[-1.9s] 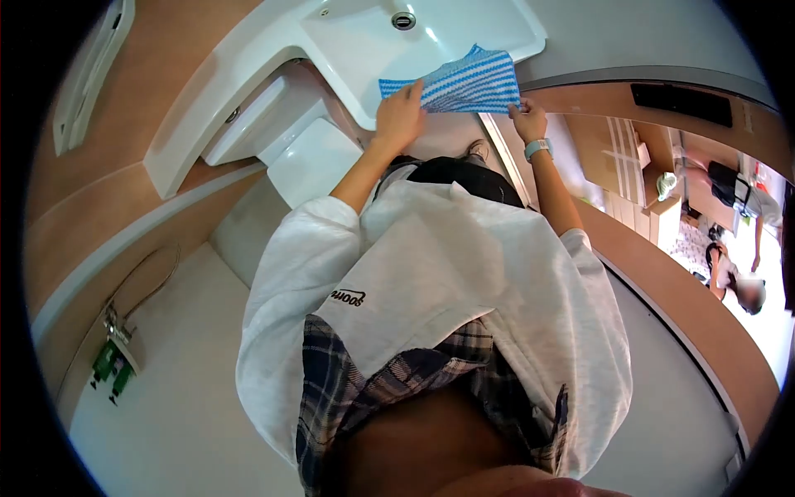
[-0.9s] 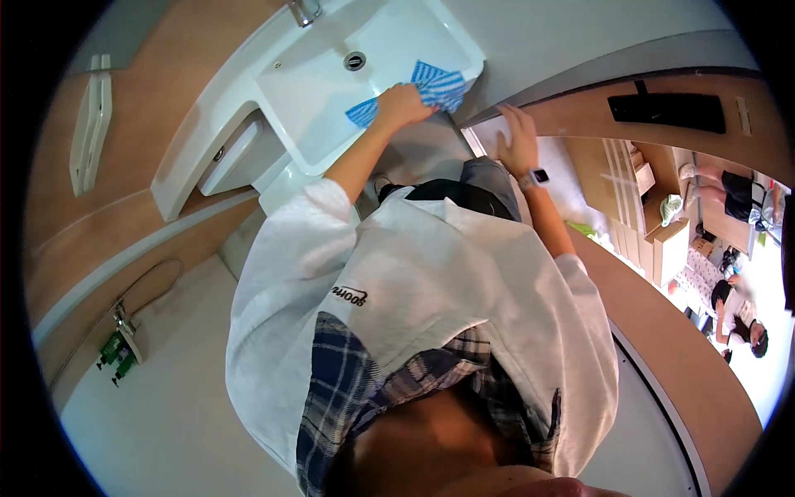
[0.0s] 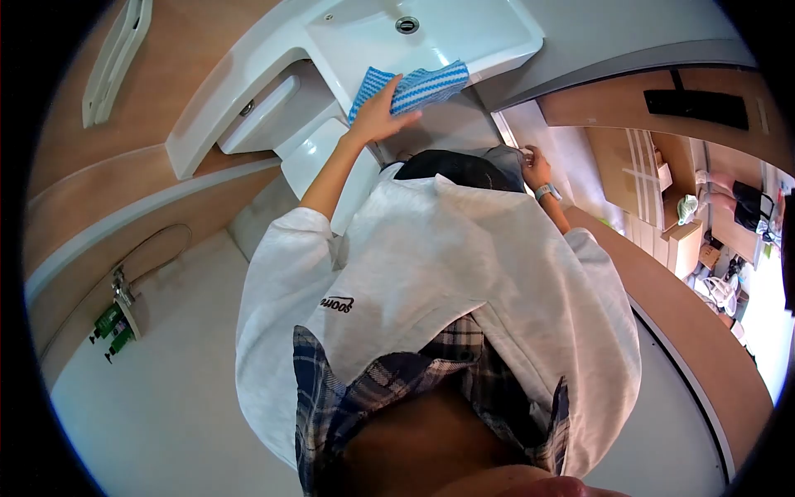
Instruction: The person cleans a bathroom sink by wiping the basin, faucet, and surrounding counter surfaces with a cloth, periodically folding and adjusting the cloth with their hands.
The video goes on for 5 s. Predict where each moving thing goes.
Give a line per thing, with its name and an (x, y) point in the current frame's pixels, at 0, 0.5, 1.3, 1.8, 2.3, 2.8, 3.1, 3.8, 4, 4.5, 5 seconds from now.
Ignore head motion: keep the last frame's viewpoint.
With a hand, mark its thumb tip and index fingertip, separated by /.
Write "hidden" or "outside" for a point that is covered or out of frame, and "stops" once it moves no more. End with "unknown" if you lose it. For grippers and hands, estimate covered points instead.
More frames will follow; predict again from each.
blue and white striped cloth: (407, 88) (486, 60) (400, 91) (475, 57) (422, 80) (426, 68) (480, 44) (403, 85) (398, 90) (433, 89) (438, 90)
left hand: (415, 120)/(401, 79) (499, 72)/(489, 58) (420, 115)/(403, 85) (511, 50)/(489, 45) (436, 81)/(428, 72) (444, 71)/(430, 64) (506, 47)/(483, 33) (422, 105)/(408, 87) (410, 114)/(403, 90) (452, 117)/(456, 70) (425, 120)/(428, 80)
right hand: (525, 160)/(526, 145) (553, 233)/(555, 227) (530, 161)/(528, 155) (562, 236)/(561, 235) (554, 178)/(552, 173) (546, 228)/(544, 224) (559, 247)/(558, 243) (529, 191)/(528, 185) (532, 215)/(534, 209) (555, 195)/(553, 190) (568, 199)/(564, 195)

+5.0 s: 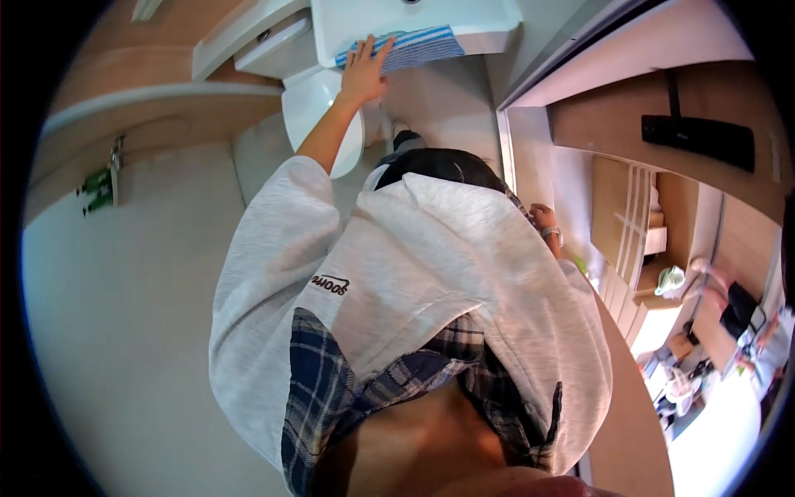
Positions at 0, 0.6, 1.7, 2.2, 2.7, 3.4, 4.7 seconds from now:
blue and white striped cloth: (404, 50) (404, 50) (446, 34) (459, 30) (404, 44) (337, 30) outside
left hand: (385, 75)/(393, 39) (402, 71)/(405, 34) (333, 85)/(331, 59) (330, 186)/(317, 172) (321, 200)/(313, 190) (300, 230)/(299, 225) (451, 156)/(442, 158)
right hand: (531, 208)/(529, 204) (513, 134)/(511, 123) (460, 46)/(451, 20) (471, 42)/(465, 22) (411, 52)/(406, 31) (326, 27)/(343, 19) outside

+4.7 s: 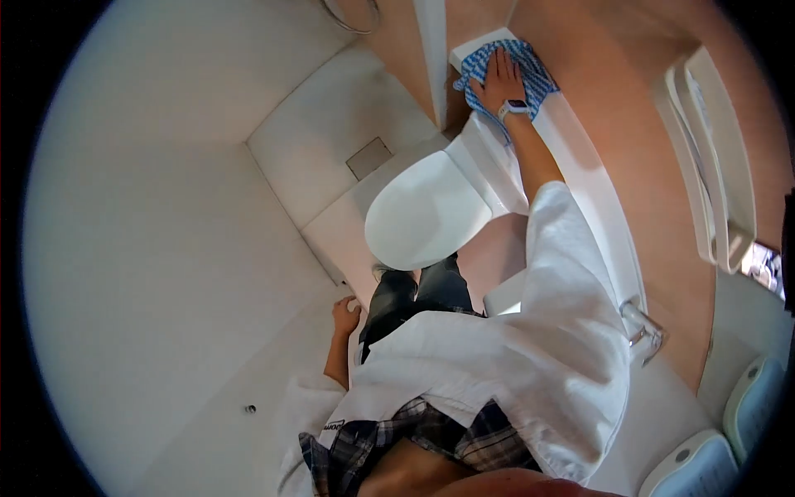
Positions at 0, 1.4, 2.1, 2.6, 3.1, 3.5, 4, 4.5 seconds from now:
blue and white striped cloth: (504, 80) (410, 181) (392, 160) (420, 274) (421, 250) (420, 251) (458, 307) (445, 285)
left hand: (360, 306)/(355, 297) (259, 214)/(268, 205) (354, 232)/(378, 235) (375, 251)/(410, 257) (381, 236)/(411, 227) (424, 302)/(449, 296) (469, 334)/(489, 343) (442, 305)/(468, 304)
right hand: (473, 79)/(496, 51) (391, 216)/(420, 187) (424, 285)/(441, 259) (429, 308)/(458, 302) (441, 308)/(469, 289) (383, 373)/(403, 379) (353, 397)/(365, 400) (365, 379)/(375, 380)

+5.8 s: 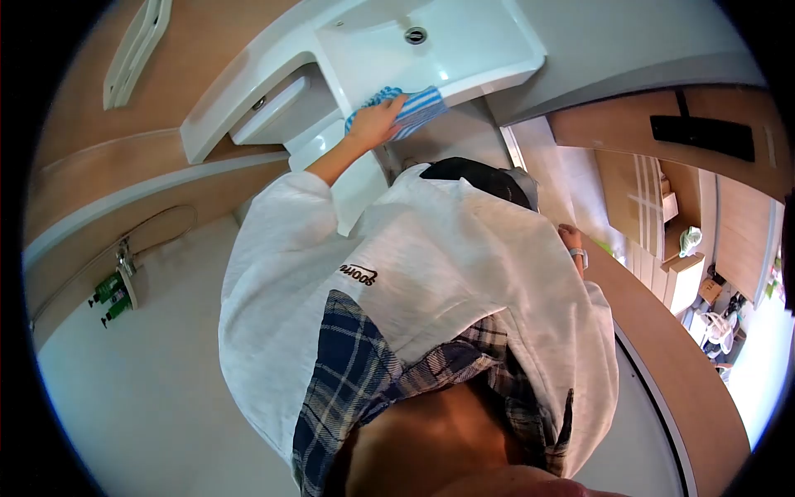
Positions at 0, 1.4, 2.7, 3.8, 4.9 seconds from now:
blue and white striped cloth: (397, 112) (252, 78) (355, 89) (411, 106) (420, 105)
left hand: (401, 125)/(405, 97) (274, 92)/(265, 56) (363, 122)/(372, 101) (408, 125)/(406, 98) (412, 129)/(406, 94)
right hand: (558, 228)/(558, 224) (515, 200)/(516, 194) (536, 211)/(535, 206) (529, 226)/(528, 220) (456, 116)/(439, 97)

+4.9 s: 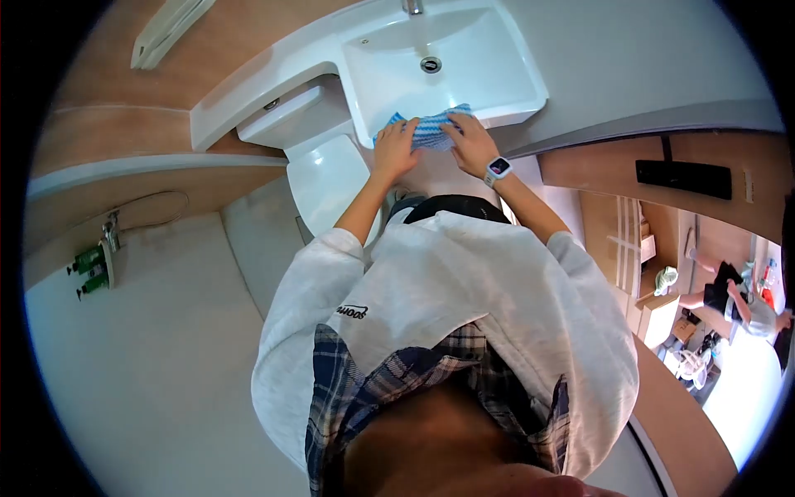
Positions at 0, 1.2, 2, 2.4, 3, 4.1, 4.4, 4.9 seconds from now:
blue and white striped cloth: (429, 129) (496, 117) (460, 119) (441, 118) (506, 106) (468, 118) (507, 103) (406, 125)
left hand: (417, 151)/(416, 118) (481, 128)/(477, 104) (436, 142)/(431, 116) (453, 132)/(448, 111) (508, 121)/(521, 96) (478, 128)/(471, 108) (518, 119)/(512, 102) (413, 143)/(408, 125)
right hand: (460, 144)/(448, 125) (531, 124)/(537, 107) (508, 103)/(517, 90) (521, 189)/(527, 178) (559, 251)/(563, 242) (534, 262)/(536, 256) (539, 288)/(542, 282) (523, 234)/(524, 229)

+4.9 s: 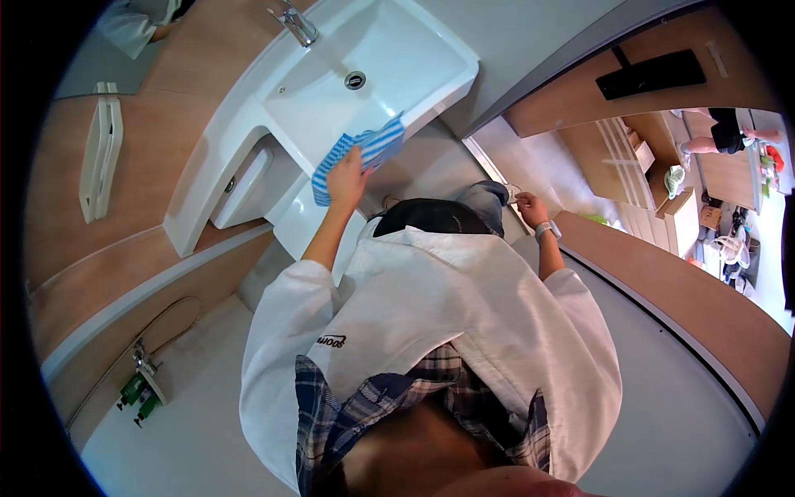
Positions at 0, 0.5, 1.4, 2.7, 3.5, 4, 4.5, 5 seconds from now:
blue and white striped cloth: (356, 153) (420, 112) (346, 161) (359, 152) (426, 78) (337, 136) (439, 99) (361, 157)
left hand: (371, 167)/(358, 152) (439, 115)/(422, 103) (356, 183)/(344, 163) (375, 145)/(369, 140) (438, 88)/(419, 76) (360, 130)/(343, 122) (441, 111)/(435, 93) (399, 168)/(378, 134)
right hand: (518, 202)/(517, 196) (552, 248)/(551, 243) (522, 226)/(518, 222) (512, 241)/(509, 236) (548, 270)/(546, 266) (558, 203)/(555, 197) (502, 284)/(500, 279) (519, 185)/(514, 177)

